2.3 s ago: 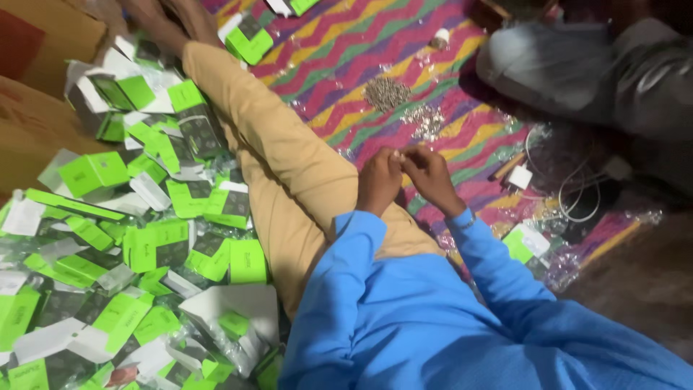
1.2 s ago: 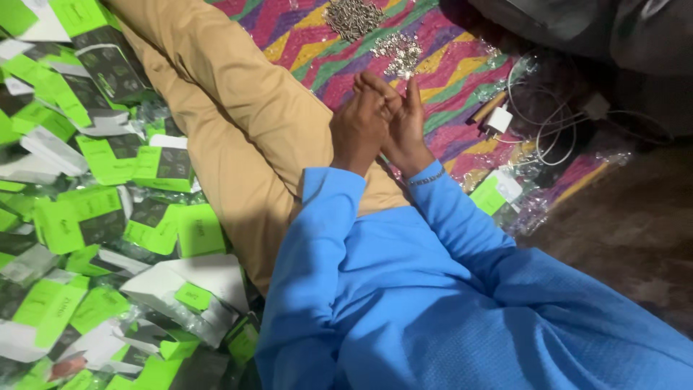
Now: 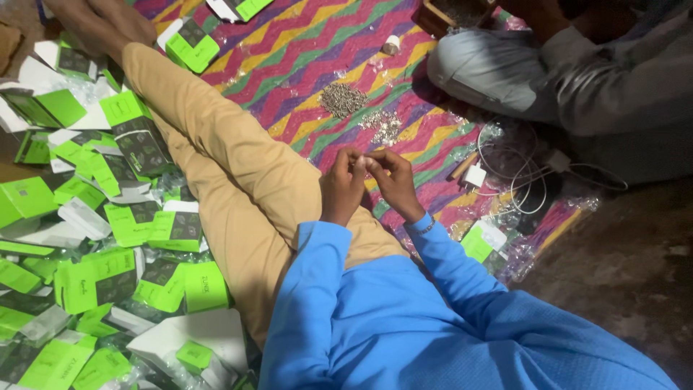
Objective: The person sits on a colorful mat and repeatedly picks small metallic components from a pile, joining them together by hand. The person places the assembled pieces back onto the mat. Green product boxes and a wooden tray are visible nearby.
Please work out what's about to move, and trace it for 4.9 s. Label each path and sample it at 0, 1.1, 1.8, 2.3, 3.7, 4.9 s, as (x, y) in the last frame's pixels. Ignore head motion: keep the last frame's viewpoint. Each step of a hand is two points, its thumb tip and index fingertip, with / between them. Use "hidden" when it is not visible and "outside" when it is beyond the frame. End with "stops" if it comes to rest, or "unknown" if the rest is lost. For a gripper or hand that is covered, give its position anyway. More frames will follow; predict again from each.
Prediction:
left hand: (361, 159)/(357, 157) (368, 165)/(360, 166) (367, 162)/(362, 176) stops
right hand: (367, 162)/(364, 158) (382, 179)/(386, 173) (367, 169)/(366, 175) (358, 155)/(364, 154) (369, 168)/(368, 165) (558, 77)/(612, 66)

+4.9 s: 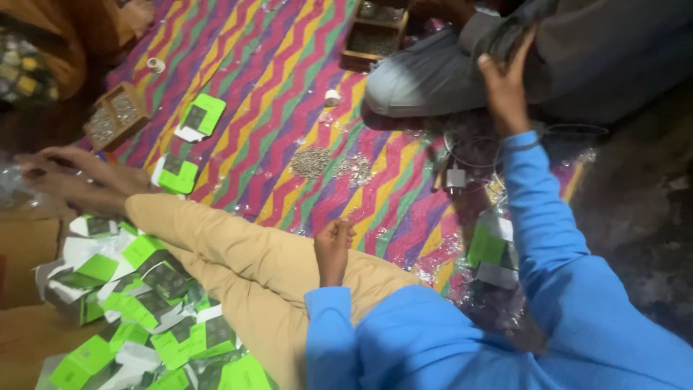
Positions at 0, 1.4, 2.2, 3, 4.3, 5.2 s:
right hand: (481, 61)/(527, 26) (361, 216)/(351, 214) (349, 231)/(353, 217) (351, 220)/(347, 213) (348, 216)/(350, 214) (352, 217)/(353, 214)

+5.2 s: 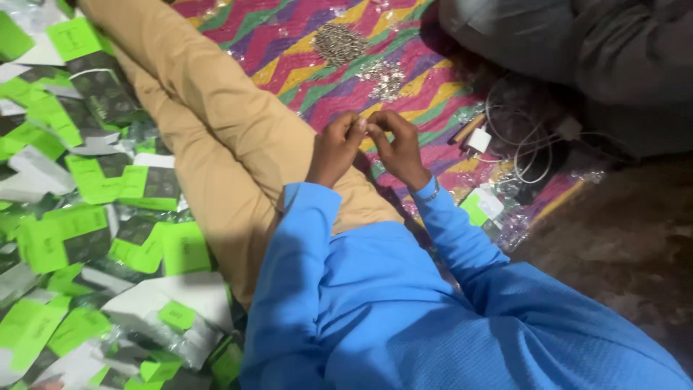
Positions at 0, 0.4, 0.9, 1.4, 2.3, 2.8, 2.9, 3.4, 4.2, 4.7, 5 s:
small metal component: (365, 126) (367, 127) (366, 122) (365, 125) (364, 118) (389, 103) (389, 74) hidden hidden hidden hidden
small metal component: hidden hidden hidden hidden hidden hidden hidden (365, 116) (356, 115) (350, 115) (359, 108)
left hand: (363, 120)/(361, 127) (365, 117)/(365, 131) (364, 115)/(361, 138) (359, 113)/(357, 136) (360, 113)/(353, 136) (359, 118)/(357, 136) (363, 118)/(361, 133) (363, 118)/(365, 126) (341, 100)/(353, 105) (344, 110)/(349, 101) (354, 111)/(358, 108)
right hand: (368, 125)/(371, 123) (371, 129)/(372, 126) (369, 125)/(368, 126) (366, 125)/(367, 126) (368, 121)/(373, 121) (390, 100)/(389, 105) (387, 73)/(387, 75) (365, 115)/(364, 119) (356, 137)/(360, 107) (350, 119)/(352, 113) (363, 105)/(362, 106)

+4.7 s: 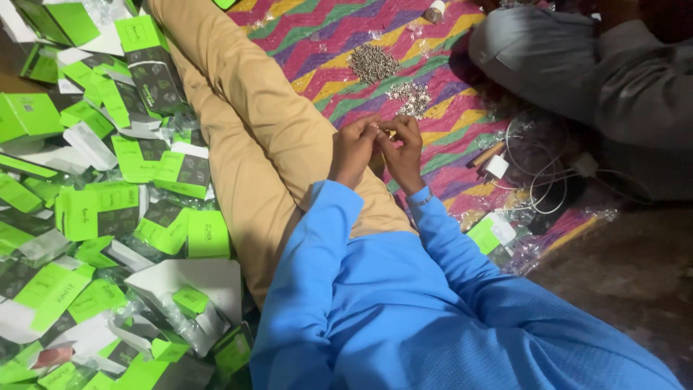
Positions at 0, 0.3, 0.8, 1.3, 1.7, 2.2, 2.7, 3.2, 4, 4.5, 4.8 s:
small metal component: (378, 129) (387, 123) (380, 131) (388, 127) (391, 122) (392, 122) stops
left hand: (374, 123)/(378, 116) (383, 125)/(385, 124) (377, 123)/(379, 129) (383, 124)/(382, 132) (385, 121)/(389, 129) (387, 123)/(387, 128) (393, 125)/(389, 126) (396, 123)/(392, 123) (390, 119)/(389, 125) (391, 117)/(389, 128) (391, 122)/(386, 121)
right hand: (377, 133)/(380, 127) (391, 121)/(390, 122) (382, 134)/(382, 124) (391, 125)/(392, 125) (395, 119)/(395, 121) (396, 120)/(394, 125) stops

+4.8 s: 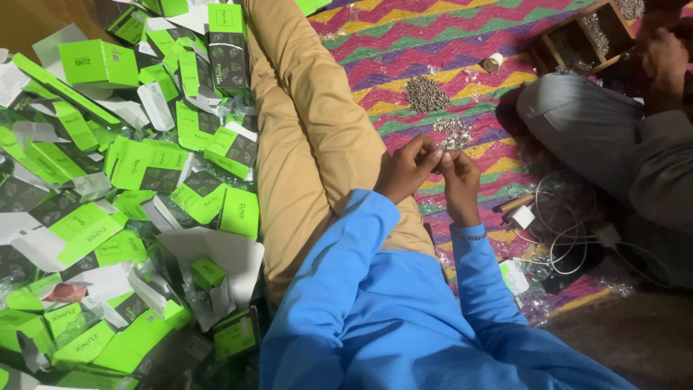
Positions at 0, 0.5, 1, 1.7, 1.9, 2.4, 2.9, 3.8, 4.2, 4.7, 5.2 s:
small metal component: (444, 153) (446, 154) (441, 155) (459, 144) hidden hidden hidden hidden hidden hidden hidden
small metal component: hidden hidden hidden hidden hidden hidden (432, 147) (429, 158) (439, 162) (441, 161) (437, 169)
left hand: (441, 153)/(434, 152) (443, 154)/(430, 159) (439, 149)/(431, 165) (432, 151)/(424, 160) (437, 152)/(430, 162) (441, 154)/(428, 166) (417, 155)/(429, 146) (425, 160)/(428, 141) (434, 159)/(436, 154) (438, 164)/(440, 155) (436, 170)/(437, 160)
right hand: (445, 154)/(437, 159) (444, 155)/(437, 159) (443, 155)/(436, 159) (456, 141)/(461, 133) (436, 171)/(441, 152) (435, 184)/(438, 186) (432, 146)/(435, 137) (430, 166)/(429, 155) (438, 163)/(437, 157) (443, 162)/(439, 162) (443, 179)/(437, 166)

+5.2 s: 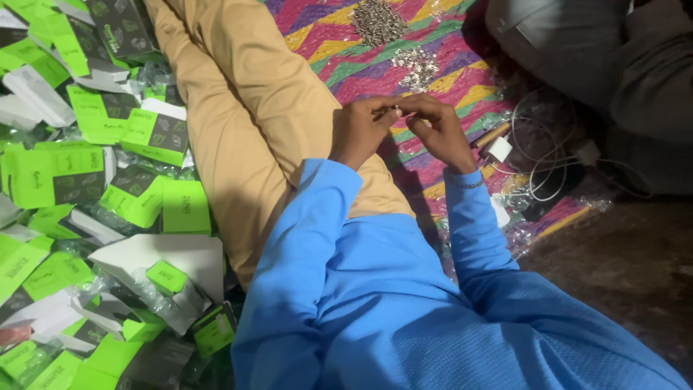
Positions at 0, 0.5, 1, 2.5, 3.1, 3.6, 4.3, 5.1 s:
small metal component: (397, 110) (399, 115) (400, 109) (395, 106) (398, 117) (403, 110) (421, 76) hidden
left hand: (397, 112)/(397, 100) (403, 111)/(401, 109) (400, 101)/(393, 116) (394, 97)/(389, 120) (396, 106)/(387, 119) (401, 111)/(398, 105) (396, 104)/(391, 102) (398, 104)/(395, 92)
right hand: (406, 121)/(398, 107) (401, 121)/(405, 114) (402, 116)/(405, 111) (396, 109)/(393, 122) (400, 121)/(399, 119) (405, 115)/(400, 118) (419, 70)/(422, 66) (402, 144)/(408, 143)

